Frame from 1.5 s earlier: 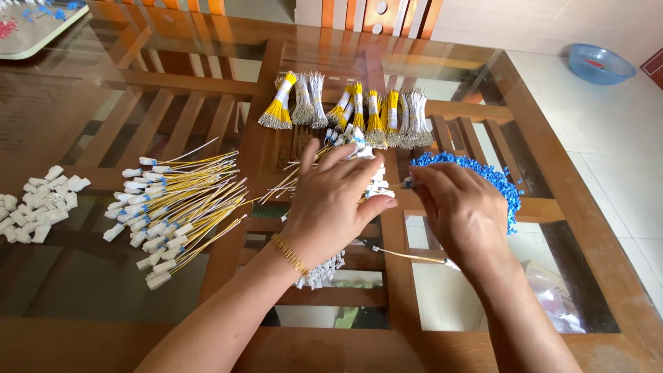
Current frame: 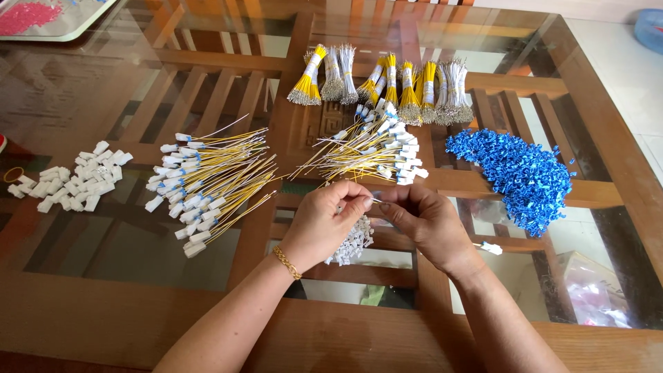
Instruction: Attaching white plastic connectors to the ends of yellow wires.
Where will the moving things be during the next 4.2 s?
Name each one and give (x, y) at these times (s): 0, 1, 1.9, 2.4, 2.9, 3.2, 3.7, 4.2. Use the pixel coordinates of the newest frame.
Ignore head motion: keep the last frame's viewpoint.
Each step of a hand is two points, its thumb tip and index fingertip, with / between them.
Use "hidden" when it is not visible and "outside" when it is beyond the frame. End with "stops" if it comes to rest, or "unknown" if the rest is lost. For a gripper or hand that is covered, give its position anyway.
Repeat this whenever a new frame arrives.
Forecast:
yellow and white wire pair with white plug: (379, 202) (375, 204) (397, 215) (395, 222) (388, 218) stops
left hand: (369, 203)/(369, 199) (365, 207)/(365, 203) (367, 248)/(369, 238) (375, 223)/(373, 213) (372, 223)/(375, 212) (365, 215)/(374, 207) (370, 224)/(374, 214) (376, 226)/(382, 217)
right hand: (388, 208)/(385, 202) (382, 213)/(382, 208) (405, 221)/(408, 219) (404, 225)/(401, 229) (396, 222)/(392, 228) (395, 222)/(391, 227) (393, 222)/(391, 226) (393, 228)/(394, 224)

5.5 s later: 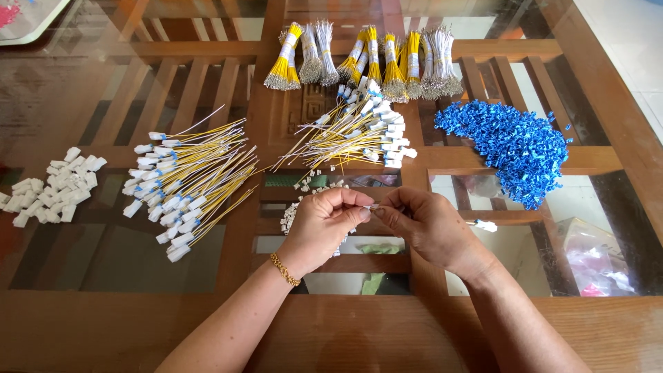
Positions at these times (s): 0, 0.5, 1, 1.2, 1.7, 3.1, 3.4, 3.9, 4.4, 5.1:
yellow and white wire pair with white plug: (375, 207) (375, 211) (378, 207) (404, 196) (425, 214) (425, 214) hidden hidden hidden hidden
yellow and white wire pair with white plug: hidden hidden hidden hidden (389, 149) (384, 177) (371, 179) (372, 176) (370, 179) (383, 185)
small white plastic connector: (368, 207) (369, 210) (371, 206) (392, 194) (396, 210) (396, 210) hidden hidden hidden hidden
left hand: (366, 214)/(370, 206) (367, 216)/(372, 210) (368, 208)/(371, 203) (362, 203)/(369, 190) (351, 206)/(356, 195) (356, 184)/(357, 185) (365, 189)/(365, 186) (358, 184)/(363, 176) (358, 183)/(352, 184) (364, 204)/(360, 192)
right hand: (379, 213)/(383, 219) (381, 214)/(381, 220) (383, 211)/(382, 218) (406, 204)/(407, 203) (412, 154)/(418, 139) (422, 181)/(425, 155) (381, 188)/(380, 179) (387, 183)/(380, 187) (379, 186)/(384, 184) (392, 187)/(391, 190)

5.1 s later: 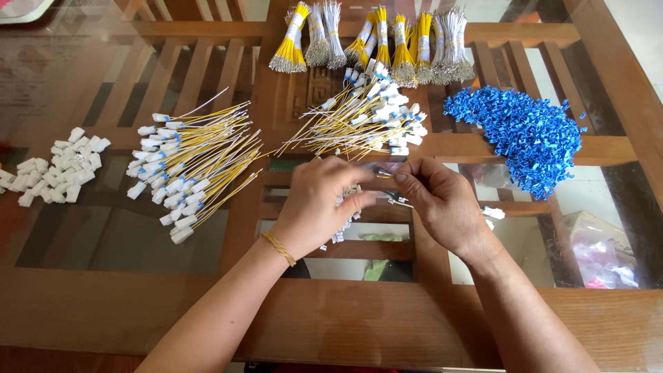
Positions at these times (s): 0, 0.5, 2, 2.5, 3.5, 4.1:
yellow and white wire pair with white plug: (390, 175) (392, 189) (388, 187) (390, 187) (414, 204) (441, 211)
small white plastic connector: hidden hidden (377, 186) (381, 187) (400, 203) (406, 204)
left hand: (370, 194)/(367, 182) (367, 210)/(365, 201) (369, 190)/(376, 181) (374, 190)/(381, 186) (372, 215)/(373, 198) (355, 225)/(355, 222)
right hand: (400, 177)/(398, 180) (398, 191)/(400, 198) (393, 193)/(399, 192) (392, 193)/(392, 192) (415, 188)/(421, 184) (427, 131)/(427, 116)

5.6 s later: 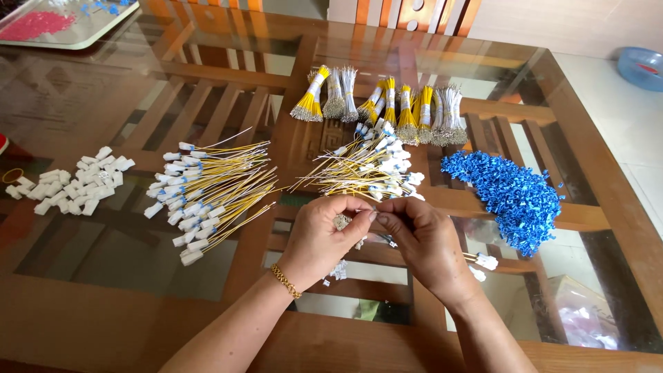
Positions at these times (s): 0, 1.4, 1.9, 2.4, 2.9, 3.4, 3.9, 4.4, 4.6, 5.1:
yellow and white wire pair with white plug: (377, 211) (385, 218) (390, 216) (387, 222) (386, 224) (387, 228) (383, 231) (419, 247) (433, 247) (433, 247)
small white plastic connector: hidden hidden hidden hidden (382, 218) (384, 222) (392, 232) (400, 240) (412, 236) (412, 236)
left hand: (371, 217)/(372, 213) (367, 243)/(366, 232) (358, 240)/(358, 243) (368, 221)/(372, 213) (367, 220)/(377, 214) (369, 224)/(378, 220) (378, 232)/(383, 228) (364, 276)/(362, 260) (359, 271)/(354, 269) (365, 232)/(363, 222)
right hand: (384, 218)/(383, 213) (394, 223)/(395, 222) (398, 221)/(398, 220) (397, 228)/(394, 232) (395, 229)/(393, 233) (393, 233)/(396, 234) (388, 236)/(390, 235) (429, 231)/(429, 231) (421, 208)/(425, 204) (418, 201)/(423, 194)

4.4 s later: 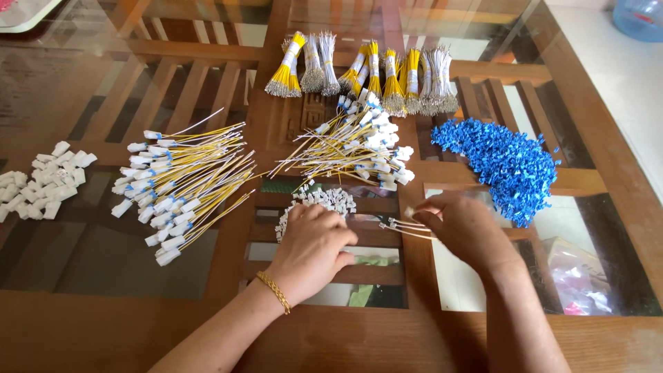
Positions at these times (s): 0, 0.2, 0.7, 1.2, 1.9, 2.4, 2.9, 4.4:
yellow and white wire pair with white plug: (412, 223) (427, 223) (427, 223) (427, 223) hidden hidden hidden hidden
yellow and white wire pair with white plug: hidden hidden (390, 169) (396, 200) (363, 204) (361, 202) (364, 196) (380, 216)
small white plastic connector: (392, 220) (405, 216) (405, 216) (405, 216) hidden hidden hidden hidden
left hand: (355, 257)/(353, 241) (350, 252)/(344, 251) (355, 212)/(352, 201) (387, 204)/(389, 198) (362, 211)/(358, 208) (355, 205)/(356, 200) (354, 205)/(352, 195) (362, 219)/(369, 210)
right hand: (422, 206)/(423, 206) (414, 182)/(418, 178) (410, 175)/(416, 167) (434, 208)/(439, 195) (374, 205)/(376, 196) (373, 204)/(371, 202) (377, 205)/(377, 201) (387, 220)/(385, 219)

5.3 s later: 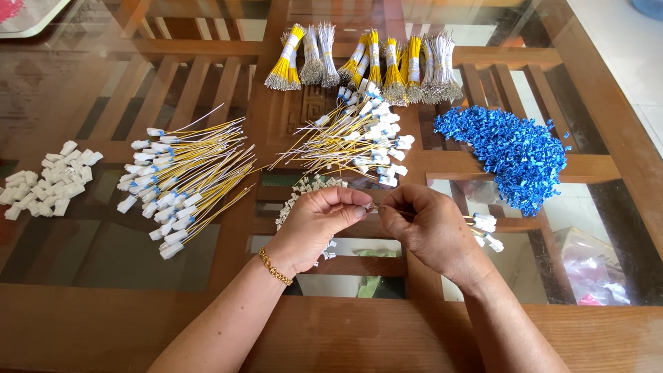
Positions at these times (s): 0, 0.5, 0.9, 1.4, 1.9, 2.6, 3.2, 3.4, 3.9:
yellow and white wire pair with white plug: (380, 206) (378, 206) (407, 211) (428, 209) hidden hidden hidden hidden hidden
yellow and white wire pair with white plug: hidden hidden hidden (373, 148) (379, 181) (363, 190) (364, 190) (365, 191) (367, 185)
small white plastic connector: (370, 206) (371, 207) (387, 211) hidden hidden hidden hidden hidden hidden
left hand: (360, 211)/(367, 202) (366, 211)/(372, 204) (369, 216)/(375, 196) (344, 194)/(348, 179) (381, 187)/(378, 181) (356, 196)/(350, 199) (350, 194)/(355, 193) (351, 194)/(355, 191) (353, 192)/(352, 185)
right hand: (385, 214)/(388, 211) (380, 212)/(383, 211) (414, 198)/(416, 197) (397, 151)/(403, 147) (410, 191)/(417, 180) (370, 199)/(371, 188) (373, 199)/(375, 195) (373, 202)/(374, 198) (377, 196)/(380, 189)

